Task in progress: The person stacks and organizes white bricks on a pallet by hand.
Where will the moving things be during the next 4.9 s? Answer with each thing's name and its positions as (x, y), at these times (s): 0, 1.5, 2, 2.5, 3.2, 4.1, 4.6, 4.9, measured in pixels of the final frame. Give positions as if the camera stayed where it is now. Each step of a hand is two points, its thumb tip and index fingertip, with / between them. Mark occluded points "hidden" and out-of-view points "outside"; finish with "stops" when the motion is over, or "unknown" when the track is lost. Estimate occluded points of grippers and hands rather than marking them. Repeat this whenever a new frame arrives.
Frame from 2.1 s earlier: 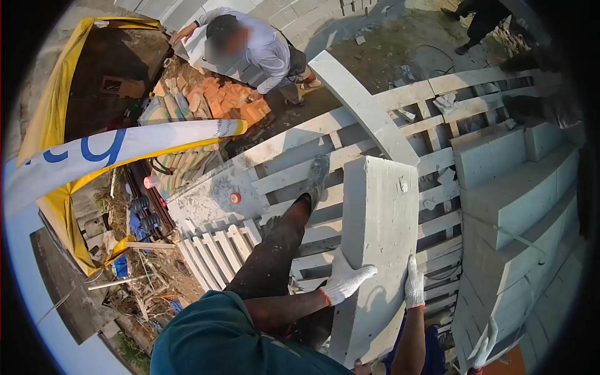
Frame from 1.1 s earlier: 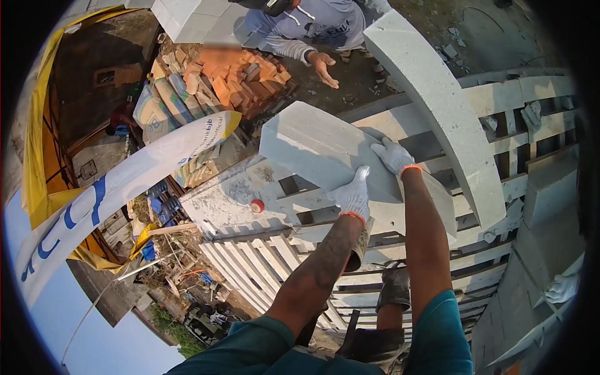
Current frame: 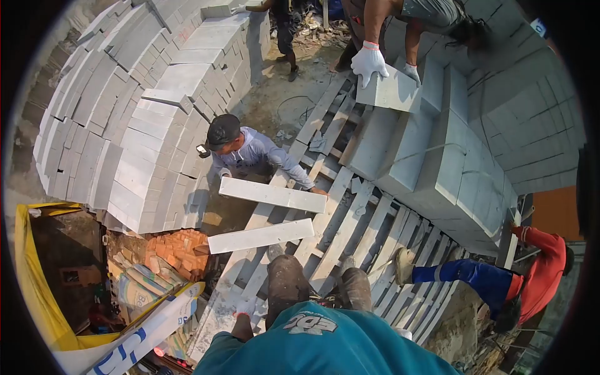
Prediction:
white concrete block: hidden (503, 254) (441, 240) (370, 219) (253, 194) (261, 202) (294, 193) (294, 193)
left hand: (255, 296)/(247, 299) (390, 215)/(377, 202) (439, 252)/(423, 230) (350, 242)/(353, 236) (250, 206)/(258, 200) (258, 219)/(249, 211) (280, 247)/(270, 244) (355, 234)/(346, 233)
right hand: (402, 313)/(397, 320) (456, 293)/(454, 292) (467, 200)/(455, 177) (415, 217)/(416, 193) (267, 200)/(255, 181) (276, 218)/(282, 203) (378, 262)/(386, 268) (429, 228)/(432, 237)

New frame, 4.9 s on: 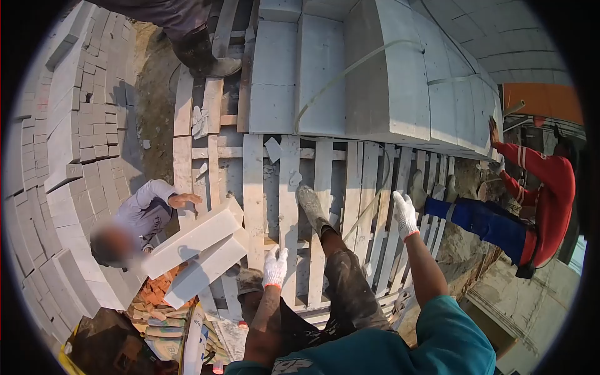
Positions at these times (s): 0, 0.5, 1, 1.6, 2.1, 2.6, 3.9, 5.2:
white concrete block: (398, 70) (398, 70) (369, 81) (377, 125) (365, 131) (401, 192) (198, 239) hidden
left hand: (286, 249)/(278, 246) (359, 174)/(348, 174) (367, 107)/(352, 110) (391, 196)/(374, 179) (390, 83)/(377, 86) (423, 169)/(386, 169) (155, 258)/(161, 254) (271, 269)/(253, 267)
right hand: (397, 193)/(405, 195) (430, 125)/(419, 132) (414, 132)/(407, 140) (425, 202)/(410, 190) (407, 216)/(392, 207) (442, 248)/(432, 250) (204, 203)/(206, 206) (288, 249)/(294, 243)

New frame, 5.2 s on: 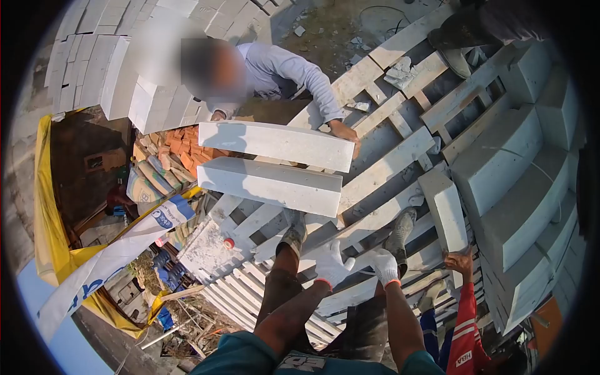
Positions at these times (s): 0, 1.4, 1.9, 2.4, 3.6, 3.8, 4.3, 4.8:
left hand: (353, 260)/(337, 240) (259, 305)/(262, 302) (140, 267)/(149, 263) (198, 283)/(203, 281) (169, 270)/(180, 266) (174, 268)/(186, 266) (202, 288)/(206, 285) (131, 234)/(133, 239)
right hand: (373, 253)/(378, 251) (444, 319)/(436, 327) (324, 327)/(329, 330) (335, 331)/(333, 337) (269, 282)/(277, 268) (130, 300)/(131, 265) (376, 315)/(373, 314) (329, 342)/(333, 332)

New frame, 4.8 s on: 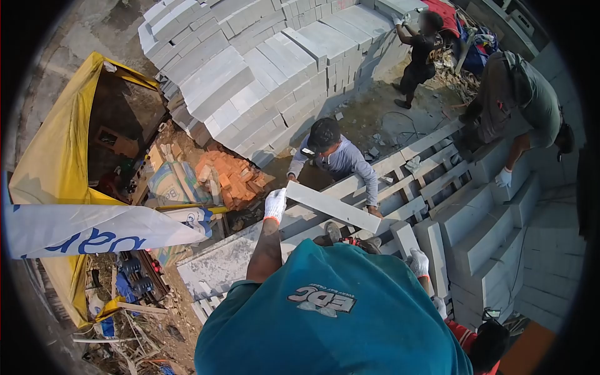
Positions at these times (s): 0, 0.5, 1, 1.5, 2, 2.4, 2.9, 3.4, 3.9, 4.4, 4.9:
left hand: (285, 189)/(285, 193) (287, 250)/(282, 255) (286, 226)/(288, 232) (289, 230)/(290, 236) (287, 228)/(288, 234) (290, 241)/(287, 245) (286, 221)/(291, 229) (300, 218)/(297, 226) (352, 186)/(346, 190) (329, 224)/(319, 231) (377, 188)/(374, 191)
right hand: (414, 249)/(411, 251) (409, 255)/(414, 255) (411, 218)/(410, 218) (412, 259)/(415, 260) (416, 237)/(414, 240) (414, 242)/(412, 244) (415, 244)/(414, 245) (401, 295)/(404, 292) (444, 247)/(437, 257) (439, 254)/(436, 262) (420, 277)/(418, 286)

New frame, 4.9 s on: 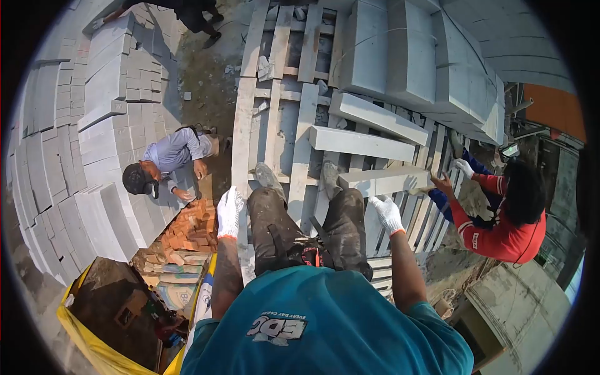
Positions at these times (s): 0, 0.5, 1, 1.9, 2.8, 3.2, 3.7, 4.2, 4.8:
white concrete block: (362, 143) (352, 144) (326, 157) (248, 169) (286, 159) (286, 159) hidden hidden hidden
white concrete block: (386, 181) (386, 181) (386, 181) (386, 181) (382, 179) (385, 179) (381, 175) (379, 175) (294, 182)
left hand: (231, 191)/(236, 189) (323, 127)/(321, 135) (284, 154)/(287, 159) (199, 199)/(206, 202) (355, 173)/(351, 177) (358, 170)/(355, 176) (355, 151)/(354, 157) (346, 152)/(346, 159) (240, 194)/(244, 189)
right hand: (372, 199)/(382, 197) (412, 140)/(412, 145) (393, 144)/(395, 148) (278, 135)/(292, 137) (374, 177)/(380, 194) (371, 174)/(370, 180) (431, 175)/(432, 182) (435, 174)/(432, 179) (358, 148)/(358, 148)

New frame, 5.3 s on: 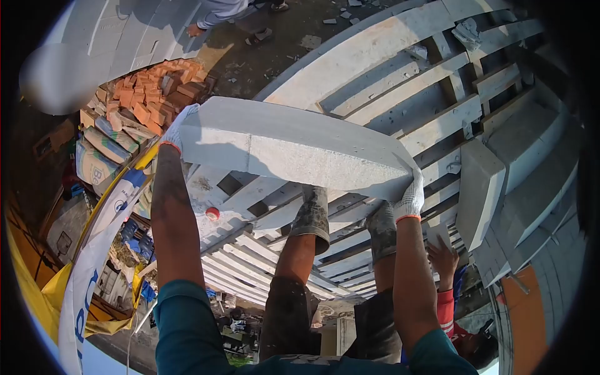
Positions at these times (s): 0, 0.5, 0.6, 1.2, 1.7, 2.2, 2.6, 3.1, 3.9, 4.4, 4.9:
white concrete block: (295, 148) (306, 145) (315, 148) (327, 133) (327, 133) (327, 133) (327, 133) hidden hidden hidden hidden
white concrete block: (438, 236) (438, 236) (438, 236) (448, 242) (431, 232) (432, 244) (424, 250) (326, 173) (332, 149) stops
white concrete block: (478, 192) (478, 192) (478, 192) (478, 192) (478, 192) (478, 192) (478, 192) (478, 192) (478, 192) (474, 194) (467, 199)
left hand: (189, 113)/(197, 107) (182, 146)/(174, 152) (219, 176)/(209, 184) (466, 224)/(446, 214) (459, 221)/(446, 217) (452, 216)/(441, 215) (424, 235)/(417, 230) (215, 125)/(224, 135) (286, 115)/(247, 91) (516, 182)/(499, 173) (499, 174)/(486, 169)
right hand: (417, 167)/(407, 170) (413, 164)/(418, 175) (421, 176)/(425, 185) (458, 274)/(449, 275) (448, 265)/(441, 264) (445, 286)/(438, 284) (461, 283)/(456, 279) (438, 199)/(432, 197) (438, 191)/(441, 196) (493, 237)/(485, 241) (486, 243)/(477, 240)

